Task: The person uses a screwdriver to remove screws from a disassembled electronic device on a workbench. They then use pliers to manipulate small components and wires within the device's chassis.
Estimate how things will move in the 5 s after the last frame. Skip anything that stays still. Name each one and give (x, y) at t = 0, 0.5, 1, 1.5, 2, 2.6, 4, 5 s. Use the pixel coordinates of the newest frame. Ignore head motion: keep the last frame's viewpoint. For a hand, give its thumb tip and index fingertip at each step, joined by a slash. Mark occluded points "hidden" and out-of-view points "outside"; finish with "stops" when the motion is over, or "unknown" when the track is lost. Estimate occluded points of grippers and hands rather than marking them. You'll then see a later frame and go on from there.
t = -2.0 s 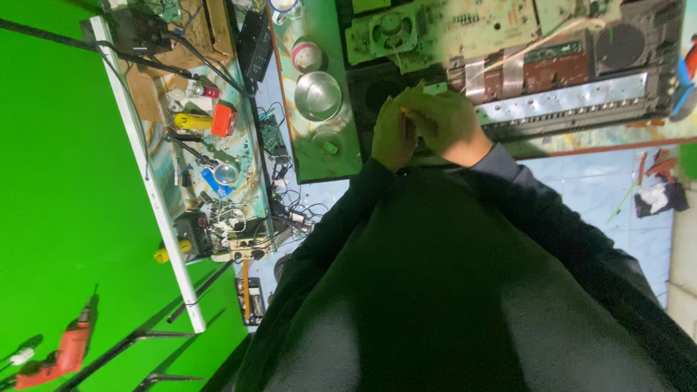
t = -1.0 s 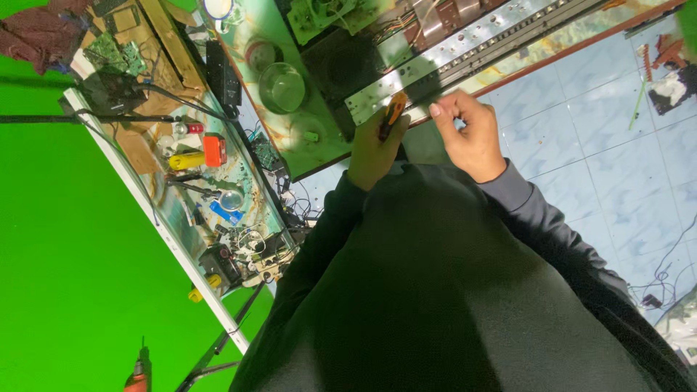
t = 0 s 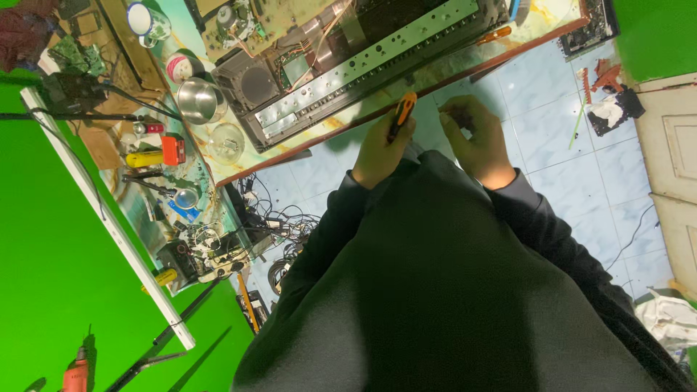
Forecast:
orange and black screwdriver: (400, 120) (415, 105) (420, 97) (439, 101) (463, 77) (476, 54) (387, 55) (388, 82)
thin white speaker wire: (326, 36) (326, 36) (326, 36) hidden hidden hidden (354, 41) (361, 62)
left hand: (411, 123)/(409, 124) (428, 110)/(423, 105) (434, 95)/(429, 84) (454, 90)/(435, 87) (480, 62)/(464, 60) (495, 37)/(486, 36) (387, 65)/(373, 32) (386, 86)/(382, 65)
right hand: (444, 117)/(444, 112) (459, 93)/(460, 93) (453, 67)/(454, 76) (474, 56)/(474, 59) (503, 26)/(497, 30) (518, 3)/(510, 10) (405, 15)/(399, 1) (401, 72)/(395, 64)

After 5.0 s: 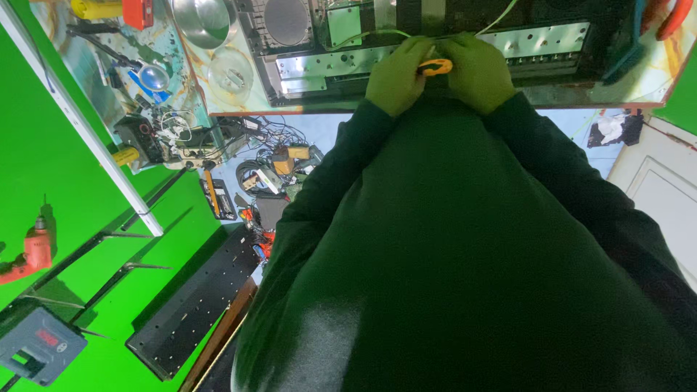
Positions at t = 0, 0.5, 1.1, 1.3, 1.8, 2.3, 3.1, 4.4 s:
orange and black screwdriver: (427, 69) (365, 59) (372, 52) (376, 52) (373, 59) (376, 66) (385, 69) (413, 79)
thin white speaker wire: (405, 35) (413, 44) (414, 41) (412, 39) (414, 48) (419, 48) (421, 57) (443, 52)
left hand: (423, 71)/(429, 43) (371, 64)/(370, 45) (377, 62)/(373, 39) (378, 62)/(375, 40) (377, 66)/(373, 48) (376, 69)/(377, 51) (381, 78)/(382, 56) (403, 78)/(411, 45)
right hand: (448, 62)/(445, 48) (438, 64)/(433, 45) (429, 49)/(428, 38) (426, 44)/(425, 36) (431, 47)/(430, 45) (434, 47)/(432, 42) (443, 70)/(436, 56) (476, 60)/(467, 52)

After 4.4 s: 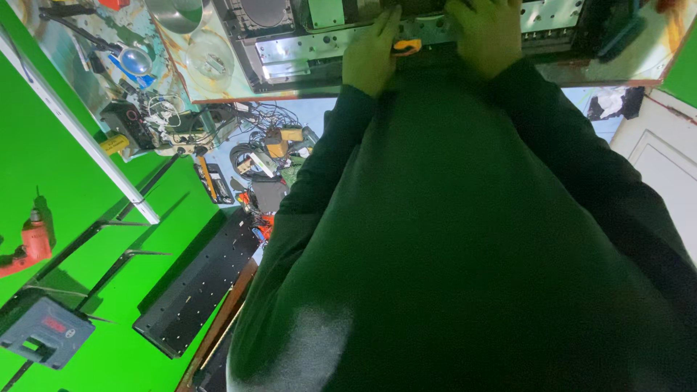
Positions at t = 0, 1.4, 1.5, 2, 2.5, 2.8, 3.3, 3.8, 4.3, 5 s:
orange and black screwdriver: (400, 48) (397, 43) (397, 44) (397, 33) (440, 18) outside outside outside outside outside
thin white speaker wire: (431, 16) (444, 10) (443, 11) outside outside stops
left hand: (390, 47)/(396, 9) (393, 47)/(392, 18) (393, 49)/(392, 19) (398, 39)/(395, 16) (457, 23)/outside outside outside outside outside outside
right hand: (467, 24)/(457, 15) (490, 36)/(486, 27) (495, 36)/(490, 27) (480, 14)/outside (518, 0)/(513, 6) outside outside outside outside outside

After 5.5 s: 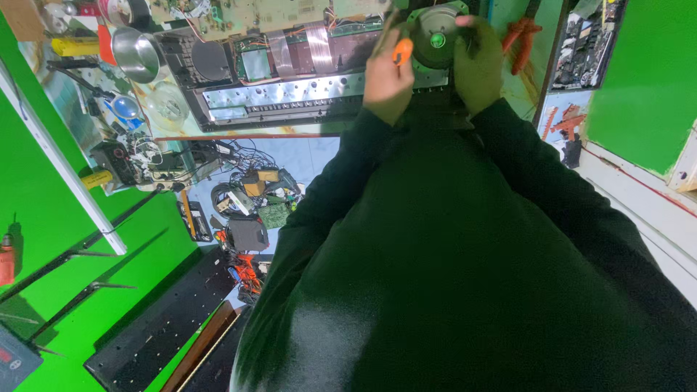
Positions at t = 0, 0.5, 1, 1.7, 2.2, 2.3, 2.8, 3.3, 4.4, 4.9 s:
orange and black screwdriver: (401, 54) (371, 59) (380, 65) (375, 65) (295, 88) (266, 97) (169, 137) (115, 110) (60, 19) (55, 16)
round speaker: (438, 38) (438, 43) (433, 29) outside stops
left hand: (406, 48)/(403, 24) (387, 44)/(394, 31) (399, 52)/(407, 51) (382, 76)/(365, 65) (292, 103)/(296, 90) (264, 109)/(269, 97) (178, 137)/(188, 139) (127, 108)/(137, 104) (50, 22)/(79, 28) (34, 17)/outside
right hand: (459, 40)/(460, 22) (461, 44)/(465, 27) (459, 42)/(458, 27) (396, 62)/(389, 50) (315, 78)/(318, 76) (291, 88)/(297, 94) (193, 116)/(207, 129) (144, 80)/(155, 90) (119, 53)/(117, 47) (130, 48)/(131, 44)

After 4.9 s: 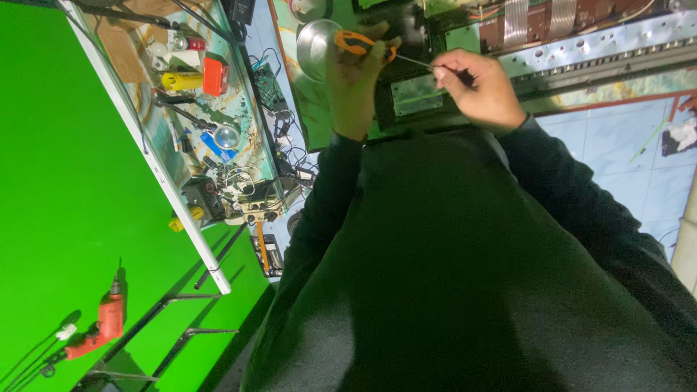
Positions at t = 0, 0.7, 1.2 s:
orange and black screwdriver: (376, 50) (426, 83) (477, 102)
left hand: (376, 51)/(364, 28) (419, 81)/(413, 75) (469, 113)/(467, 98)
right hand: (436, 76)/(431, 73) (483, 88)/(481, 84) (521, 97)/(522, 87)

